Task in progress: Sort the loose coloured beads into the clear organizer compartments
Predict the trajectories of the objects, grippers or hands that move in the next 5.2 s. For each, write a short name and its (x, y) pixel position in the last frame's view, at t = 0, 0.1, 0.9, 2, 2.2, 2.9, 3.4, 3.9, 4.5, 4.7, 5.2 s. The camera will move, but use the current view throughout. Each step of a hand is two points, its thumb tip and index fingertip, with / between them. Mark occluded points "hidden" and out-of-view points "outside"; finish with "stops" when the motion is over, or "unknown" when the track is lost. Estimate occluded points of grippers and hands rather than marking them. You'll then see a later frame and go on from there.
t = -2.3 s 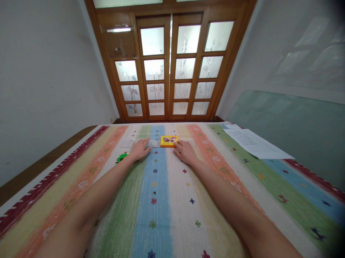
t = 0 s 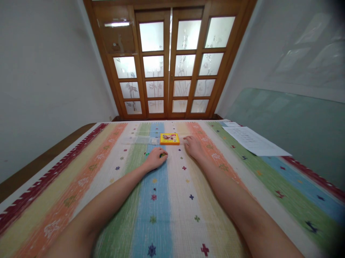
clear plastic box: (187, 139) (187, 139) (187, 140) (168, 145) (171, 149) (161, 146) (187, 141) (185, 136) stops
left hand: (167, 156)/(168, 156) (167, 155)/(168, 156) (164, 154)/(167, 153) (167, 156)/(163, 138) (169, 160)/(166, 140) (163, 152)/(157, 136) (154, 148)/(155, 141) (155, 150)/(157, 147) (155, 151)/(157, 147) (153, 150)/(154, 145) (153, 152)/(154, 144)
right hand: (187, 143)/(184, 139) (187, 143)/(184, 138) (189, 141)/(186, 139) (174, 144)/(169, 140) (177, 140)/(178, 140) (165, 154)/(165, 153) (187, 142)/(187, 143) (188, 146)/(187, 147) (173, 146)/(169, 140) (172, 144)/(168, 139) (173, 144)/(170, 143)

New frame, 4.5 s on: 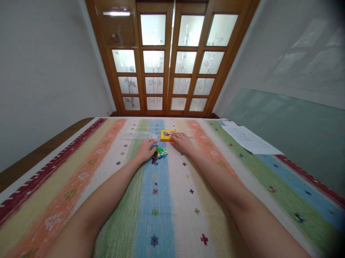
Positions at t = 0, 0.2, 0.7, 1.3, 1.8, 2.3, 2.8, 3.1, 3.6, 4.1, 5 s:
left hand: (156, 147)/(158, 143) (153, 146)/(155, 141) (154, 148)/(155, 140) (156, 147)/(156, 140) (156, 146)/(156, 140) (156, 146)/(156, 140) (153, 145)/(155, 141) (154, 146)/(156, 142) (155, 146)/(156, 142) (151, 145)/(152, 140) (153, 146)/(154, 138)
right hand: (173, 142)/(170, 137) (173, 141)/(169, 136) (174, 141)/(171, 139) (174, 142)/(171, 139) (177, 129)/(175, 129) (175, 138)/(172, 137) (185, 140)/(181, 139) (185, 140)/(181, 139) (184, 141)/(180, 140) (182, 140)/(179, 139) (178, 142)/(177, 140)

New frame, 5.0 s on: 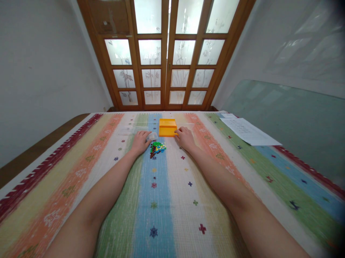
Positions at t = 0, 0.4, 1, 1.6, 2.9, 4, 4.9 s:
clear plastic box with white label: (153, 136) (153, 136) (154, 135) (158, 137) (165, 136) (154, 134) (153, 132)
left hand: (151, 140)/(152, 133) (151, 140)/(152, 133) (153, 139)/(153, 131) (156, 139)/(155, 131) (157, 142)/(161, 134) (148, 140)/(150, 139) (152, 140)/(154, 139)
right hand: (177, 135)/(176, 133) (177, 136)/(177, 135) (178, 136)/(178, 137) (172, 134)/(170, 132) (172, 131)/(167, 128) (169, 135)/(166, 132) (169, 136)/(166, 133)

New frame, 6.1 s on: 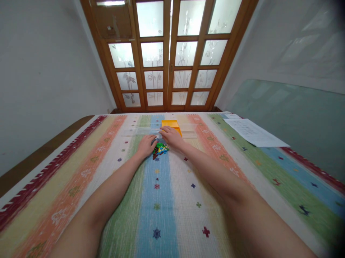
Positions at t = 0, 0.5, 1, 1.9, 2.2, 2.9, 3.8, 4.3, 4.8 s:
clear plastic box: hidden hidden hidden (144, 137) (144, 136) (157, 139) (162, 137) (163, 136) (142, 132)
left hand: (157, 141)/(158, 138) (157, 141)/(158, 138) (155, 140)/(156, 135) (145, 142)/(144, 131) (143, 140)/(143, 132) (162, 140)/(156, 129) (164, 142)/(159, 129) (156, 141)/(160, 133) (140, 134)/(138, 126)
right hand: (162, 136)/(158, 134) (159, 132)/(156, 126) (166, 132)/(159, 128) (171, 139)/(166, 137) (170, 139)/(166, 138) (167, 140)/(162, 137) (170, 136)/(166, 132) (174, 134)/(169, 129) (172, 136)/(169, 129)

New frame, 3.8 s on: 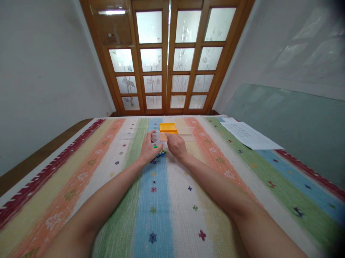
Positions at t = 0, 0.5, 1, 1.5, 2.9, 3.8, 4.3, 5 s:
clear plastic box: (159, 140) (160, 139) (139, 135) stops
clear plastic box: (127, 135) (127, 135) (127, 135) (127, 135) (127, 135) (127, 135) (124, 137) (119, 137)
left hand: (161, 145)/(156, 132) (154, 144)/(157, 136) (138, 137)/(136, 129) (140, 140)/(136, 135) (140, 141)/(140, 139) (138, 140)/(139, 140) (134, 139)/(135, 137) (125, 141)/(127, 137)
right hand: (168, 139)/(163, 135) (171, 137)/(166, 132) (169, 139)/(166, 132) (168, 139)/(165, 134) (167, 141)/(164, 136) (166, 141)/(164, 137) (175, 135)/(172, 133) (175, 136)/(171, 133)

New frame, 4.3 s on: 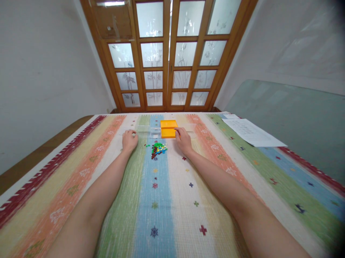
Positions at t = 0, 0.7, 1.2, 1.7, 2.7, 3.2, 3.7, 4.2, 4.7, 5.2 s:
clear plastic box: (126, 133) (120, 133) (122, 133) (158, 139) (165, 138) (136, 132) (131, 131) (127, 130) stops
left hand: (136, 135)/(136, 134) (126, 138)/(128, 133) (127, 133)/(125, 126) (160, 145)/(156, 133) (160, 147)/(160, 132) (134, 133)/(132, 123) unknown
right hand: (177, 132)/(173, 129) (176, 133)/(173, 130) (172, 136)/(168, 133) (163, 144)/(160, 138) (173, 134)/(170, 132) (173, 134)/(170, 131) (171, 135)/(169, 139) (169, 137)/(168, 141) stops

